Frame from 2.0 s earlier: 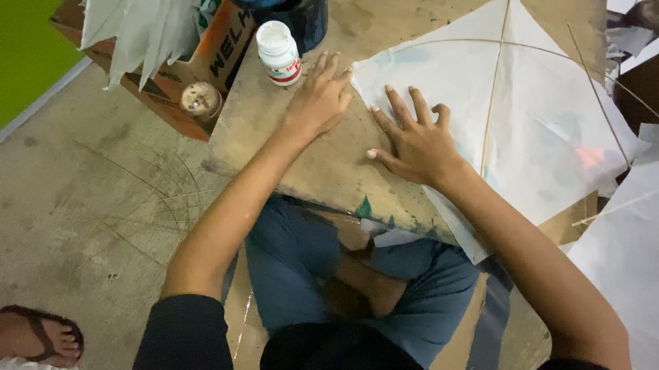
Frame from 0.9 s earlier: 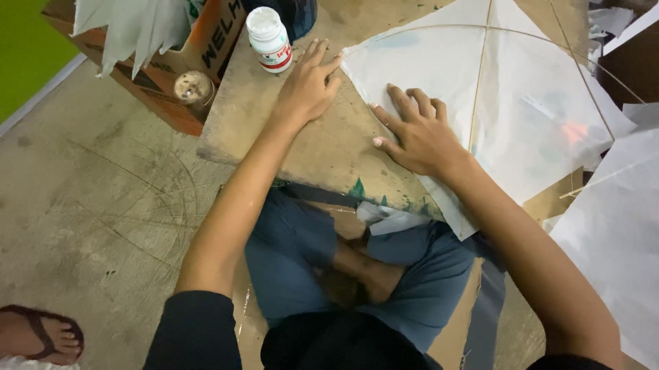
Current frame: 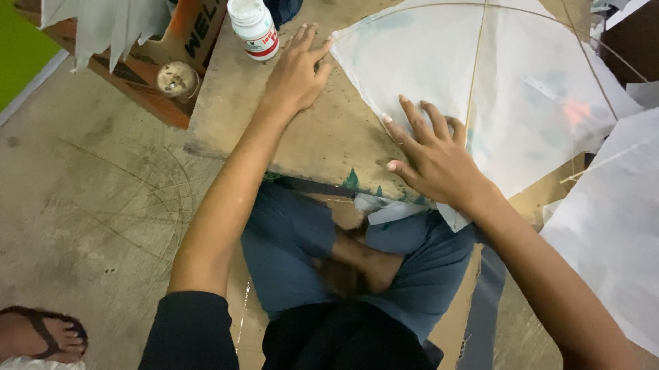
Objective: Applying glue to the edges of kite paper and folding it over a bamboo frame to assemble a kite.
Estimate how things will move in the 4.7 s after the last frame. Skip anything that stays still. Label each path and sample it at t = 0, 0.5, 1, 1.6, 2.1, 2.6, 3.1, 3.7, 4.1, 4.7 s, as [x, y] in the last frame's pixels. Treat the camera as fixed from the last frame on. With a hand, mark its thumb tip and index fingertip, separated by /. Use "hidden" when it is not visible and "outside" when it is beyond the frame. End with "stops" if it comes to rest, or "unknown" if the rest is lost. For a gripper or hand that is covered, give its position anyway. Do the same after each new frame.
white glue jar with red label: [253, 29] [253, 29] [257, 28] [278, 44] [288, 68] [294, 63] [296, 65] [296, 61] stops
left hand: [325, 64]/[329, 41] [315, 62]/[320, 30] [246, 47]/[248, 27] [267, 55]/[258, 3] [302, 80]/[286, 29] [300, 91]/[292, 27] [294, 85]/[292, 31] [295, 79]/[292, 28] [286, 67]/[284, 23] [286, 60]/[286, 24]
right hand: [389, 161]/[385, 118] [390, 147]/[396, 100] [315, 65]/[295, 37] [298, 69]/[281, 42] [299, 106]/[281, 81] [331, 99]/[307, 63] [333, 101]/[308, 73] [330, 92]/[303, 63] [326, 92]/[305, 68] [310, 75]/[295, 77]

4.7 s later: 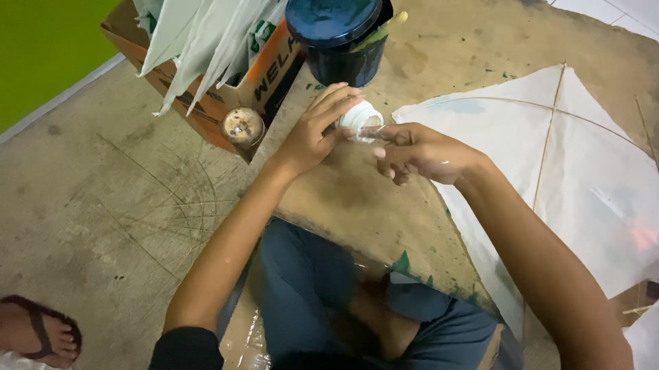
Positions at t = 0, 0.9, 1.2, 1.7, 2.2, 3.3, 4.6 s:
white glue jar with red label: [358, 120] [354, 115] [351, 108] [346, 112] [341, 116] [346, 113] [346, 113]
left hand: [358, 132]/[364, 100] [352, 123]/[357, 90] [347, 115]/[350, 85] [338, 114]/[341, 88] [341, 134]/[340, 110] [411, 216]/[437, 201] [420, 212]/[441, 188]
right hand: [379, 154]/[361, 148] [382, 138]/[360, 122] [380, 154]/[369, 120] [382, 169]/[371, 112] [471, 212]/[468, 174] [455, 229]/[448, 212] [449, 249]/[451, 207]

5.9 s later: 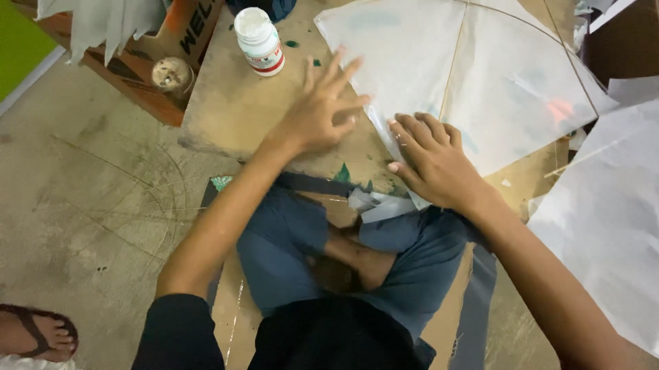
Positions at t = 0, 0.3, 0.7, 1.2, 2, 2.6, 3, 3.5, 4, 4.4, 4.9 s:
white paper kite with bamboo frame: [453, 67] [454, 60] [448, 65] [451, 66] [452, 60] [451, 61] [451, 64] [455, 65] [448, 56] [442, 48] [440, 51]
left hand: [352, 121]/[370, 103] [353, 127]/[371, 107] [353, 121]/[368, 103] [358, 112]/[371, 94] [356, 122]/[368, 99] [356, 123]/[365, 97] [356, 118]/[370, 97] [356, 123]/[368, 92] [355, 114]/[360, 89] [359, 106]/[363, 76] [363, 124]/[373, 98]
right hand: [391, 164]/[393, 120] [379, 157]/[376, 118] [394, 184]/[392, 145] [399, 163]/[400, 117] [405, 171]/[402, 125] [405, 177]/[396, 136] [397, 169]/[391, 129] [381, 170]/[382, 133] [392, 180]/[396, 127] [391, 166]/[398, 115] [387, 169]/[389, 123]

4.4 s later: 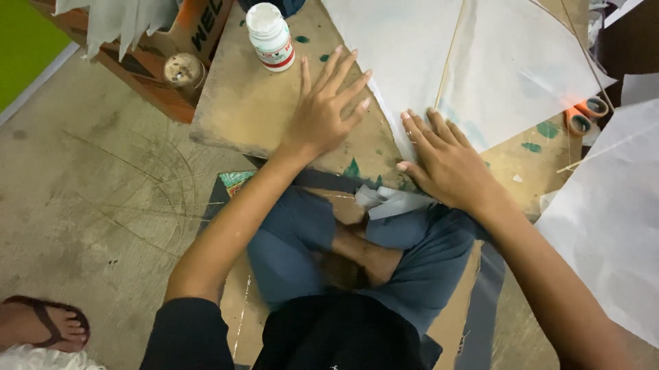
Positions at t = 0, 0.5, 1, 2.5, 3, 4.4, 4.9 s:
white paper kite with bamboo frame: [453, 43] [450, 47] [448, 49] [449, 47] [443, 39] [446, 45] [440, 50]
left hand: [367, 102]/[371, 73] [371, 120]/[381, 94] [369, 122]/[378, 97] [370, 105]/[372, 85] [373, 126]/[384, 98] [361, 120]/[380, 87] [358, 121]/[377, 87]
right hand: [399, 163]/[407, 112] [395, 166]/[398, 120] [398, 184]/[407, 134] [409, 158]/[423, 105] [392, 165]/[399, 120] [381, 171]/[392, 125] [423, 196]/[423, 155]

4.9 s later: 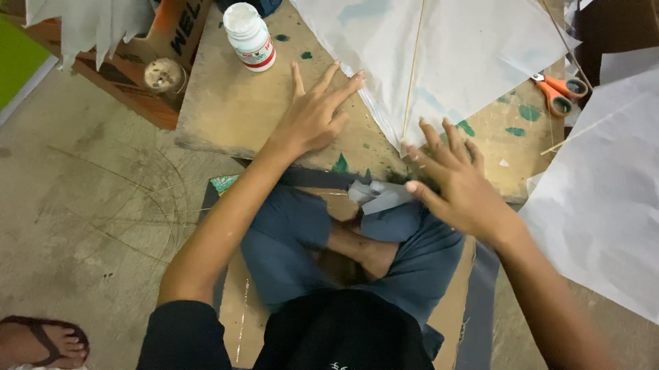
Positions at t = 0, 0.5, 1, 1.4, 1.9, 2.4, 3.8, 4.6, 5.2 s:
white paper kite with bamboo frame: [417, 39] [421, 38] [426, 22] [424, 26] [422, 22] [428, 25] [425, 27] [421, 23] [421, 14]
left hand: [343, 115]/[360, 80] [344, 116]/[363, 82] [375, 105]/[401, 83] [368, 101]/[395, 103] [363, 92]/[390, 82] [379, 91]/[394, 77] [395, 106]/[409, 85] [397, 90]/[411, 58] [421, 107]/[430, 72]
right hand: [410, 185]/[408, 145] [394, 182]/[398, 140] [428, 158]/[433, 115] [473, 136]/[463, 100] [459, 134]/[455, 110] [470, 141]/[486, 113] [465, 140]/[487, 105] [488, 127]/[490, 96] [434, 116]/[452, 84]

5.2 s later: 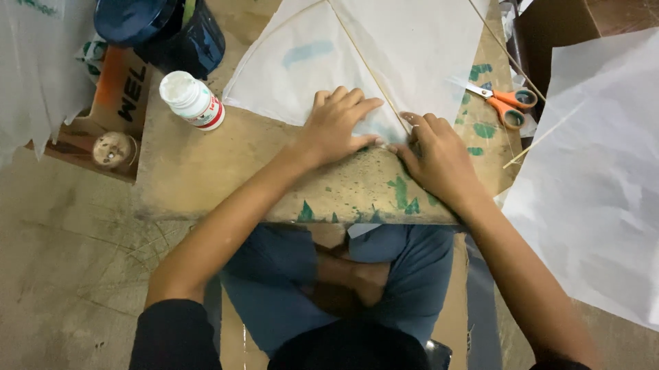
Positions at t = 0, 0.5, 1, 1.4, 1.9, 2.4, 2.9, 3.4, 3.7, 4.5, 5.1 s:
white paper kite with bamboo frame: [360, 53] [357, 58] [357, 62] [352, 68] [353, 67] [352, 68] [351, 67] [352, 71] [355, 73] [341, 70] [336, 69]
left hand: [380, 138]/[382, 103] [340, 112]/[336, 77] [296, 134]/[308, 114] [321, 146]/[335, 131] [312, 149]/[322, 125] [303, 149]/[312, 123] [283, 149]/[284, 116] [349, 187]/[346, 148] [343, 182]/[341, 148] [256, 165]/[256, 153] [254, 171]/[253, 149]
right hand: [393, 146]/[403, 114] [414, 147]/[417, 106] [382, 154]/[373, 121] [350, 148]/[346, 112] [359, 143]/[359, 108] [364, 147]/[360, 105] [372, 148]/[364, 107] [377, 150]/[366, 102] [352, 147]/[355, 100] [308, 161]/[292, 130] [280, 152]/[264, 120]

